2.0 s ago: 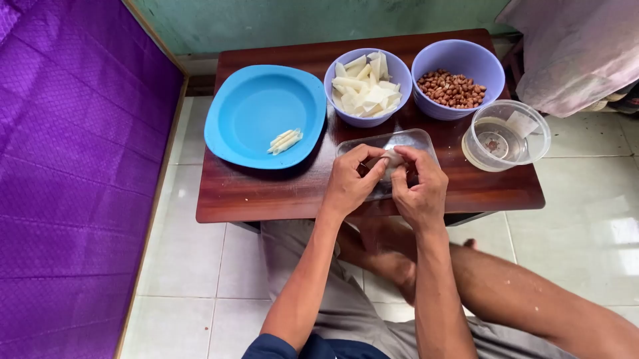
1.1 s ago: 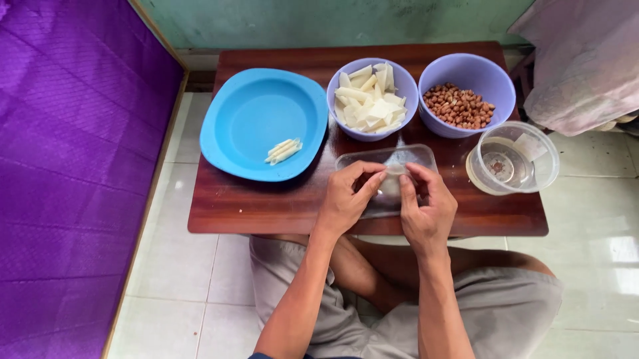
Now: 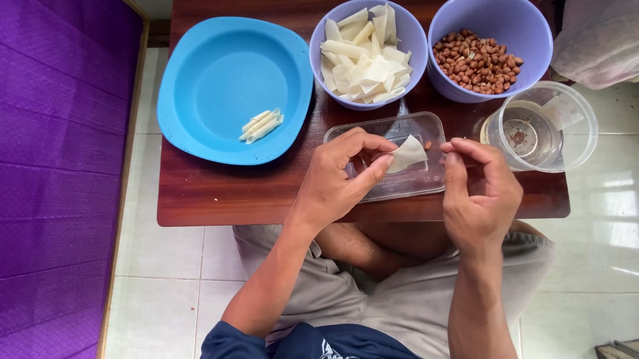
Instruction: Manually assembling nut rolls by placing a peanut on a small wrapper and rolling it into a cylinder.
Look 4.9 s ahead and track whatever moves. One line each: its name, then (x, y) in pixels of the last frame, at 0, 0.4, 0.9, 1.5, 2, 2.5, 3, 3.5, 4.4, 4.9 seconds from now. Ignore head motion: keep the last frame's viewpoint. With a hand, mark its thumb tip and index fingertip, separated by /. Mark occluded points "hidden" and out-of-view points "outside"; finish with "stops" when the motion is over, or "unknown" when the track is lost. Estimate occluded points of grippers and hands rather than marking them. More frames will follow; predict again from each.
small white square wrapper: (407, 155) (398, 159) (398, 156) (392, 153) (390, 151) (389, 152) (390, 154) (386, 153) stops
left hand: (391, 160)/(394, 148) (378, 180)/(389, 155) (393, 180)/(394, 175) (384, 181)/(385, 174) (383, 177)/(381, 172) (383, 178)/(384, 170) (380, 179)/(380, 173) (378, 181)/(381, 167) (377, 175)/(378, 169) (378, 175)/(377, 159)
right hand: (450, 149)/(452, 141) (439, 162)/(429, 143) (427, 160)/(424, 149) (404, 176)/(397, 167) (397, 178)/(390, 168) (392, 179)/(390, 172) (395, 184)/(388, 175) (392, 177)/(389, 169) (394, 174)/(387, 166) (393, 172)/(385, 163)

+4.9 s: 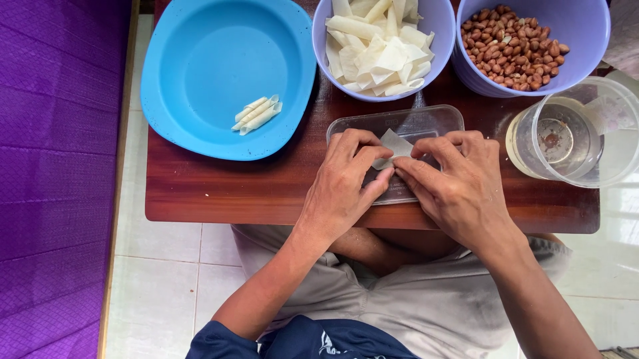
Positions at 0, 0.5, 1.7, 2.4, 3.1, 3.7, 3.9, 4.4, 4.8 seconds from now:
small white square wrapper: (394, 148) (393, 151) (406, 173) (419, 137) (402, 156) (400, 153) stops
left hand: (388, 173)/(388, 155) (394, 179)/(393, 152) (403, 178)/(403, 171) (392, 172)/(397, 136) (393, 181)/(396, 168) (395, 178)/(393, 169) (398, 179)/(394, 172) (396, 175)/(390, 170) (394, 174)/(391, 166)
right hand: (405, 170)/(396, 159) (407, 167)/(406, 159) (410, 167)/(412, 170) (426, 155)/(423, 150) (411, 179)/(410, 171) (411, 174)/(405, 161) (410, 177)/(407, 168) (418, 178)/(406, 161) (411, 171)/(403, 159)

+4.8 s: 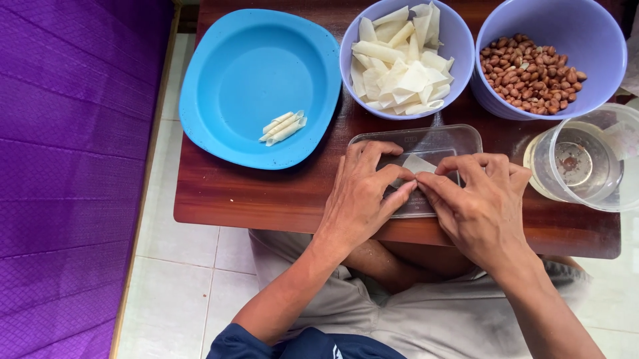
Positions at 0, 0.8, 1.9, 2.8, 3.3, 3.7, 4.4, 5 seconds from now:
small white square wrapper: (415, 168) (415, 163) (416, 159) (424, 164) (436, 173) (436, 198) (431, 184) (396, 198)
left hand: (411, 188)/(408, 180) (409, 180)/(408, 167) (396, 169)/(397, 155) (420, 182)/(417, 174) (427, 188)/(420, 181) (434, 202)/(442, 188) (430, 203)/(425, 189) (395, 220)/(402, 196)
right hand: (428, 186)/(419, 174) (425, 178)/(417, 165) (424, 174)/(413, 159) (428, 170)/(415, 164) (439, 178)/(420, 181) (441, 193)/(441, 192) (433, 198)/(423, 190) (397, 210)/(391, 219)

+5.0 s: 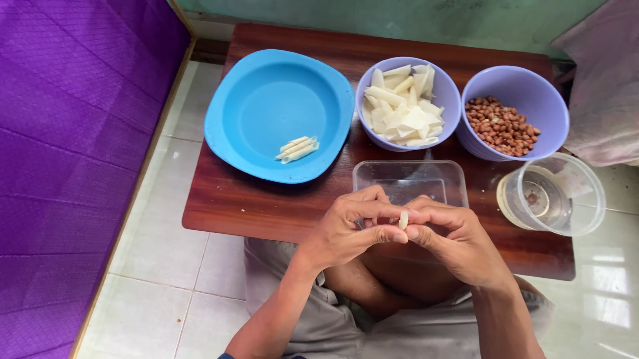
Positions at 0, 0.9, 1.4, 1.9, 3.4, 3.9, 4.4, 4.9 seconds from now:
small white square wrapper: (403, 219) (401, 206) (404, 191) (291, 131) (278, 139) (283, 135) (287, 142) (287, 141)
left hand: (404, 238)/(410, 217) (389, 222)/(392, 213) (378, 215)/(380, 211) (263, 118)/(264, 113) (281, 139)/(282, 138) (280, 138)/(281, 134) (283, 144)/(285, 145) (284, 142)/(285, 146)
right hand: (403, 230)/(397, 238) (402, 209)/(391, 209) (405, 193)/(394, 191) (310, 131)/(305, 129) (291, 140)/(289, 137) (297, 134)/(290, 135) (304, 138)/(298, 144) (303, 135)/(292, 139)

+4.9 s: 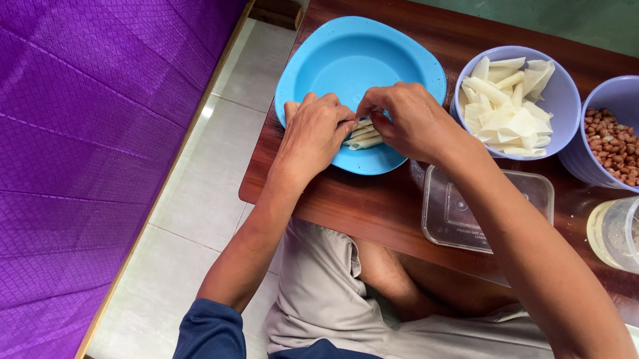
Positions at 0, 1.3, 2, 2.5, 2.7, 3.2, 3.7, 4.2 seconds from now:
small white square wrapper: (362, 123) (410, 136) stops
small white square wrapper: hidden hidden (530, 109) (546, 94) (537, 118) (519, 102) (534, 111) (530, 120)
left hand: (353, 122)/(352, 126) (491, 108)/(497, 100) (506, 107)/(509, 103) (523, 88)/(548, 59) (536, 105)/(578, 81) (513, 100)/(555, 51) (530, 130)/(567, 61) (532, 113)/(543, 100)
right hand: (378, 118)/(365, 121) (538, 137)/(526, 120) (551, 142)/(551, 106) (545, 129)/(585, 88) (552, 125)/(573, 80) (589, 109)/(590, 90) (556, 121)/(583, 76) (549, 121)/(555, 90)

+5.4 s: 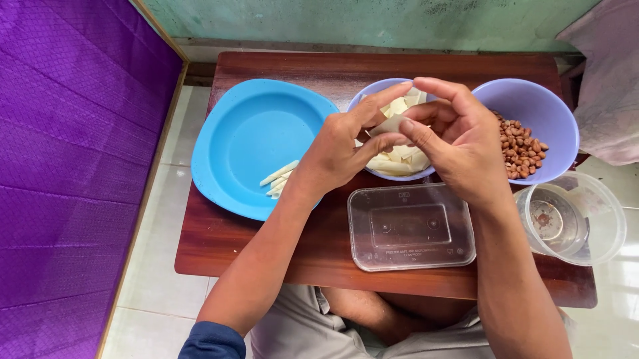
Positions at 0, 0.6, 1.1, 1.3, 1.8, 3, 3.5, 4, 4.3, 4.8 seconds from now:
small white square wrapper: (390, 127) (408, 132) (411, 141) (406, 142) (405, 121) (442, 135) (445, 117) (399, 135) (402, 136) (396, 134)
left hand: (404, 144)/(405, 84) (393, 131)/(388, 79) (391, 136)/(390, 78) (388, 136)/(391, 78) (391, 134)/(394, 121) (413, 199)/(394, 177) (411, 176)/(389, 169) (393, 132)/(400, 124) (395, 135)/(398, 121) (393, 138)/(390, 135)
right hand: (407, 131)/(416, 83) (405, 135)/(400, 106) (404, 144)/(393, 111) (401, 144)/(391, 112) (405, 134)/(399, 111) (454, 121)/(453, 116) (461, 109)/(462, 106) (404, 130)/(402, 129) (405, 131)/(410, 127) (402, 134)/(403, 129)

